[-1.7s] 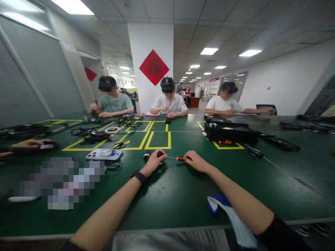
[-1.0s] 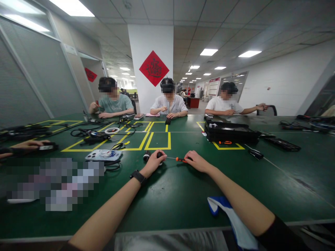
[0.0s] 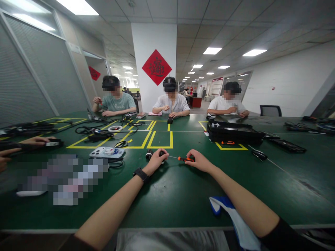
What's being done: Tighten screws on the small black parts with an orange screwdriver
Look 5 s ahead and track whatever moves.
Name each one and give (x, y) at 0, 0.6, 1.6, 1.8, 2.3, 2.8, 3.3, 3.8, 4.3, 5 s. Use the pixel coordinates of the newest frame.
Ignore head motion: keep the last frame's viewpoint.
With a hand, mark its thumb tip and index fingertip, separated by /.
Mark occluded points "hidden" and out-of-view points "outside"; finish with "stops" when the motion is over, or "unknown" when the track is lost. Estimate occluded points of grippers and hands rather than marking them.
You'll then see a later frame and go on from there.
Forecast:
right hand: (186, 162)/(188, 159) (188, 162)/(188, 159) (182, 161)/(181, 160) (183, 160)/(181, 161) (183, 161)/(183, 159) stops

